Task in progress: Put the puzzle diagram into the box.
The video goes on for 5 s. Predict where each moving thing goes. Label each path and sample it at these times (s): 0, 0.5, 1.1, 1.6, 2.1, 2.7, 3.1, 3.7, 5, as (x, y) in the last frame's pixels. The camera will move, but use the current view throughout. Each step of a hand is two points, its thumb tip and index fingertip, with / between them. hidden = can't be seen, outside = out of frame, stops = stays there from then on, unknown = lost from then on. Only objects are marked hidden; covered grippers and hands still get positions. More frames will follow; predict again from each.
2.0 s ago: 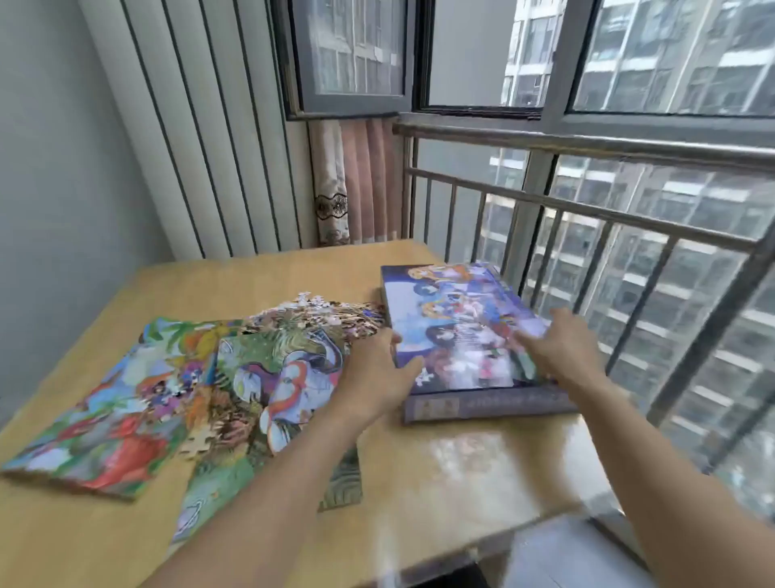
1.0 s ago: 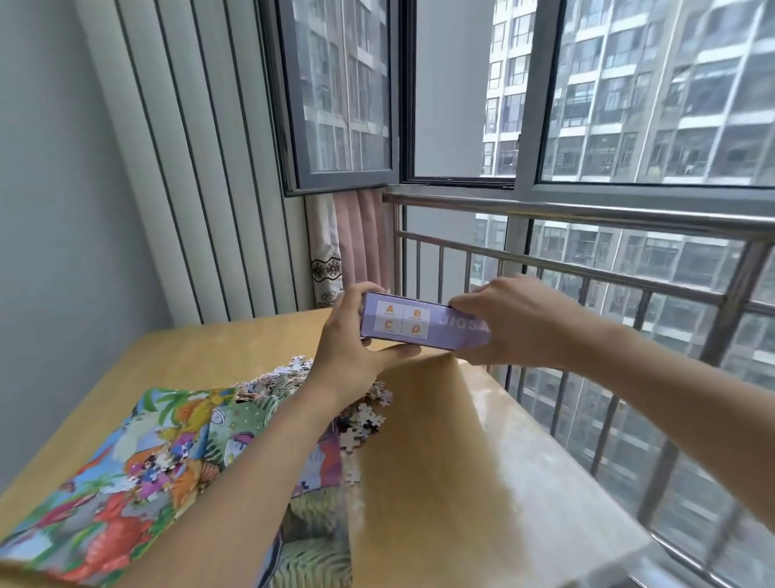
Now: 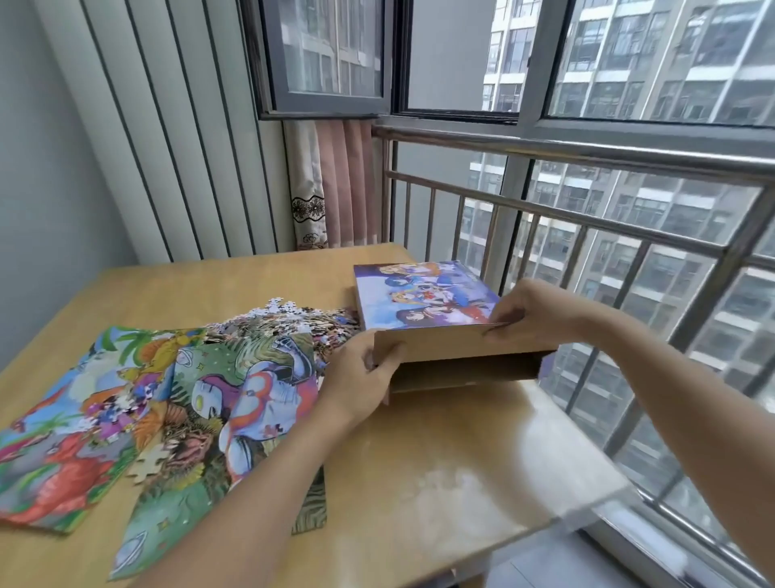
purple jigsaw puzzle box: (438, 315) (430, 332) (432, 333) (432, 333) (432, 333) (432, 333) (432, 333) (432, 333) (444, 322)
colorful dinosaur picture sheet: (94, 415) (94, 415) (111, 414) (114, 413) (120, 411) (112, 391) (73, 296) (269, 393) (636, 463)
green Ultraman picture sheet: (236, 424) (236, 424) (234, 436) (236, 391) (236, 376) (232, 321) (250, 281) (265, 381) (636, 451)
left hand: (403, 343)/(402, 342) (360, 416)/(371, 373) (92, 419)/(18, 418) (80, 433)/(10, 430) (108, 380)/(46, 396) (96, 363)/(78, 341) (63, 253)/(33, 274) (200, 335)/(225, 353) (401, 371)/(411, 367)
right hand: (488, 335)/(490, 339) (384, 382)/(390, 369) (286, 415)/(322, 368) (301, 331)/(301, 333) (297, 315)/(295, 315) (289, 260)/(285, 258) (318, 224)/(313, 218) (337, 313)/(351, 329) (599, 405)/(580, 397)

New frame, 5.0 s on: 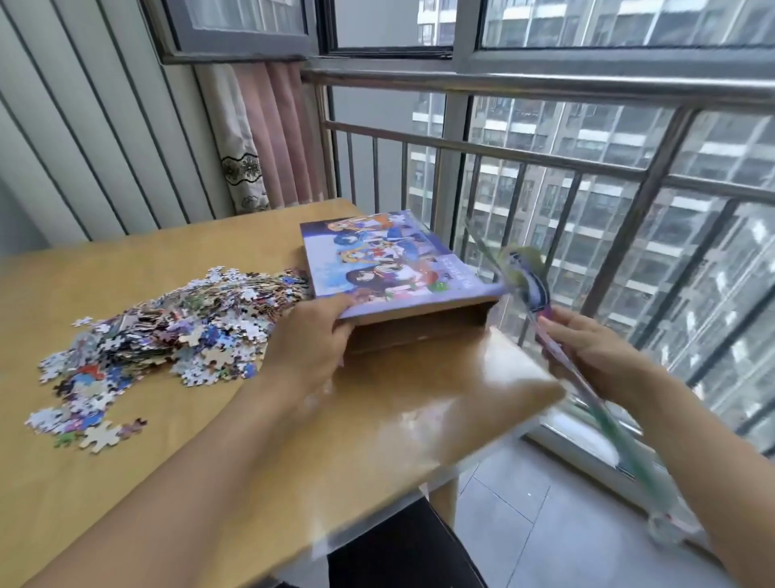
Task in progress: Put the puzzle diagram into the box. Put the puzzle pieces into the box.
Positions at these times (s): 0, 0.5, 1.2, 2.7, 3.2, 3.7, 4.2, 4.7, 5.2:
purple jigsaw puzzle box: (390, 267) (390, 249) (387, 260) (378, 272) (399, 249) (397, 257) (371, 264) (326, 268) (335, 269)
colorful dinosaur picture sheet: (569, 370) (486, 393) (404, 371) hidden hidden hidden hidden hidden hidden
green Ultraman picture sheet: (567, 358) (468, 345) (426, 343) hidden hidden hidden hidden hidden hidden
pile of puzzle pieces: (170, 337) (170, 337) (170, 337) (170, 337) (170, 337) (172, 333) (161, 338) (111, 348) (129, 355)
left hand: (349, 318)/(359, 313) (335, 271)/(340, 276) (344, 300)/(352, 307) (347, 340)/(359, 327) (351, 343)/(348, 306) (339, 299)/(331, 295) (298, 311)/(299, 302) (242, 310)/(248, 313) (304, 384)/(296, 366)
right hand: (538, 325)/(521, 320) (484, 329)/(478, 342) (456, 309)/(447, 322) (371, 376)/(359, 352) (420, 293)/(423, 284) (418, 301)/(423, 294) (381, 315)/(384, 304) (333, 311)/(340, 298) (317, 347)/(335, 358)

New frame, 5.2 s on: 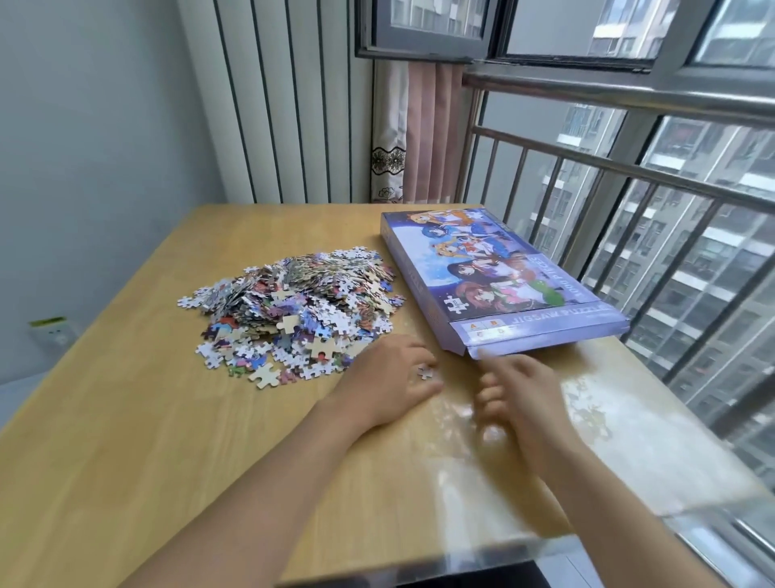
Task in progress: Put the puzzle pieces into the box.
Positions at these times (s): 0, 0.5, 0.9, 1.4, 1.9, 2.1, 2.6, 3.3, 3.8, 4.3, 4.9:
purple jigsaw puzzle box: (482, 272) (482, 272) (482, 272) (482, 272) (482, 272) (482, 272) (482, 272) (482, 272) (495, 271) (474, 255) (480, 235)
small handful of puzzle pieces: hidden hidden hidden (355, 314) (357, 307) (352, 313) (356, 321) (437, 369) (505, 389) (505, 312) (484, 278)
left hand: (445, 384)/(435, 362) (320, 336)/(275, 296) (294, 314)/(288, 285) (307, 317)/(307, 301) (340, 323)/(334, 306) (347, 329)/(338, 308) (348, 324)/(346, 297) (398, 340)/(399, 313) (487, 330)/(489, 312) (435, 272)/(436, 283) (437, 260)/(435, 288)
right hand: (473, 351)/(486, 368) (344, 349)/(358, 306) (312, 354)/(344, 291) (351, 326)/(353, 310) (364, 315)/(372, 305) (360, 324)/(368, 311) (348, 314)/(344, 310) (427, 371)/(426, 353) (497, 391)/(494, 372) (496, 315)/(508, 303) (523, 265)/(516, 239)

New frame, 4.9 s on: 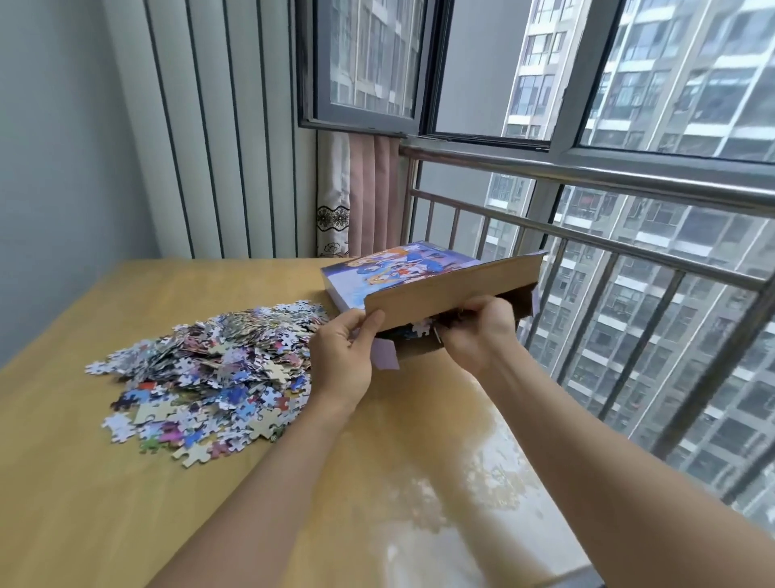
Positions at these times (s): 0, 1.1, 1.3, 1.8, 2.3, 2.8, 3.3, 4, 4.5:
purple jigsaw puzzle box: (418, 285) (433, 307) (432, 304) (434, 309) (433, 306) (429, 307) (432, 305) (435, 315) (440, 325)
pile of puzzle pieces: (212, 376) (212, 376) (212, 376) (212, 376) (212, 376) (212, 376) (212, 376) (212, 376) (244, 370)
small handful of puzzle pieces: (424, 326) (409, 360) (408, 352) hidden hidden hidden hidden hidden hidden
left hand: (376, 310)/(375, 337) (387, 319)/(392, 329) (382, 316)/(387, 325) (383, 321)/(389, 333) (378, 314)/(384, 326) (376, 318)/(381, 335) (378, 317)/(382, 334) (397, 370)/(404, 370) (240, 364)/(209, 332)
right hand: (458, 312)/(450, 288) (410, 349)/(404, 344) (418, 370)/(412, 357) (391, 377)/(388, 356) (412, 364)/(425, 341) (391, 363)/(392, 336) (374, 358)/(368, 355) (411, 367)/(398, 368) (257, 390)/(322, 327)

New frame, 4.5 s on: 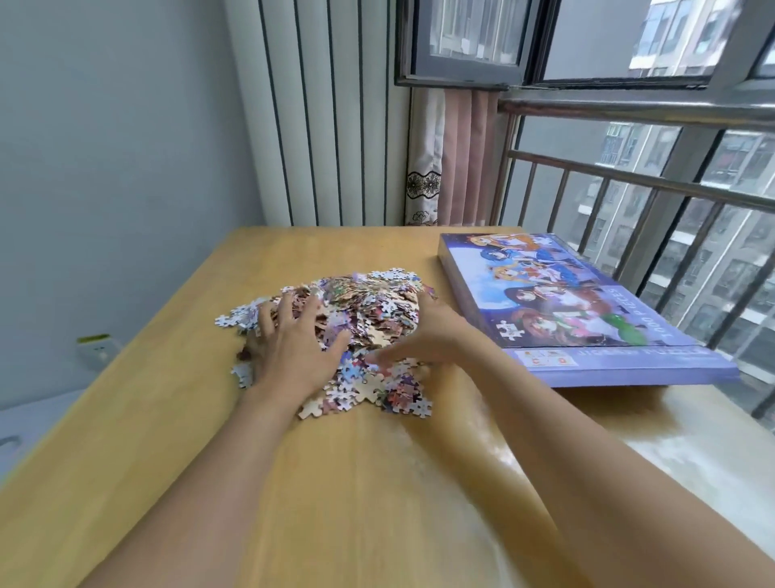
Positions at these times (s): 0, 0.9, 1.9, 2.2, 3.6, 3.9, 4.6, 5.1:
purple jigsaw puzzle box: (555, 301) (555, 301) (555, 301) (555, 301) (551, 271) (548, 267) (555, 253) (555, 267)
pile of puzzle pieces: (349, 333) (329, 344) (331, 335) stops
handful of puzzle pieces: hidden (377, 318) (378, 303) (400, 306) (579, 335) (570, 307) (562, 291) (539, 299)
left hand: (342, 328)/(313, 295) (343, 324)/(323, 295) (350, 328)/(328, 292) (368, 327)/(356, 299) (522, 281)/(514, 275) (521, 267)/(513, 269) (528, 261)/(524, 263) (529, 264)/(525, 261)
right hand: (361, 354)/(419, 296) (359, 300)/(373, 286) (371, 298)/(383, 286) (398, 298)/(400, 291) (575, 322)/(569, 321) (571, 304)/(567, 297) (593, 295)/(597, 279) (548, 333)/(540, 322)

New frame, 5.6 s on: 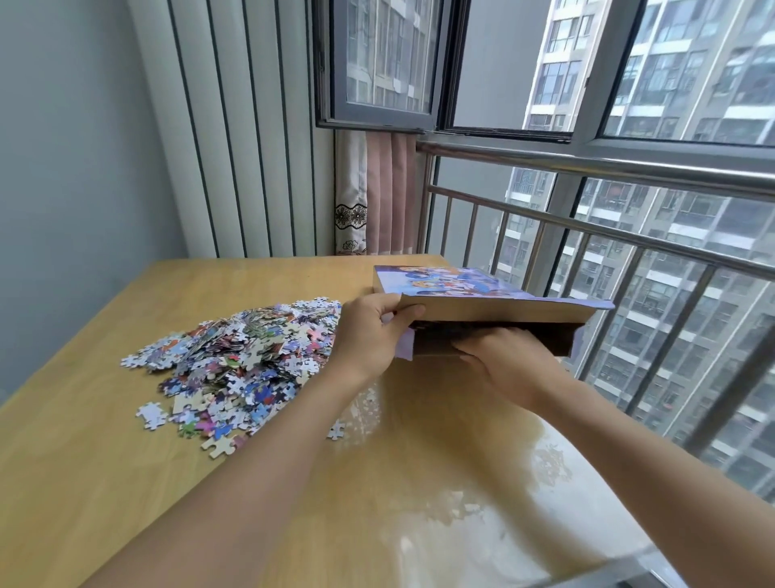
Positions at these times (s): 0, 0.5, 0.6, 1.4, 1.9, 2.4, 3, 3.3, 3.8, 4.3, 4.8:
purple jigsaw puzzle box: (470, 301) (470, 319) (470, 329) (470, 329) (470, 329) (470, 329) (470, 329) (470, 329) (470, 329) (466, 318) (477, 304)
pile of puzzle pieces: (242, 366) (242, 366) (242, 366) (257, 373) (250, 381) (240, 373) stops
handful of puzzle pieces: hidden hidden hidden hidden (281, 345) (296, 339) (308, 340) (314, 348) (386, 338) (450, 340) (475, 359)
left hand: (420, 303)/(419, 301) (410, 378)/(413, 382) (379, 361)/(391, 351) (235, 341)/(217, 323) (244, 344)/(229, 325) (248, 334)/(237, 318) (290, 350)/(288, 331) (282, 348)/(280, 332) (353, 389)/(351, 350) (417, 356)/(416, 380) (421, 292)/(416, 295)
right hand: (460, 353)/(452, 351) (422, 356)/(393, 363) (393, 334)/(369, 334) (258, 321)/(280, 330) (263, 362)/(295, 341) (292, 321)/(311, 317) (311, 315)/(294, 331) (305, 336)/(312, 334) (374, 326)/(369, 328) (435, 326)/(430, 321) (460, 346)/(451, 349)

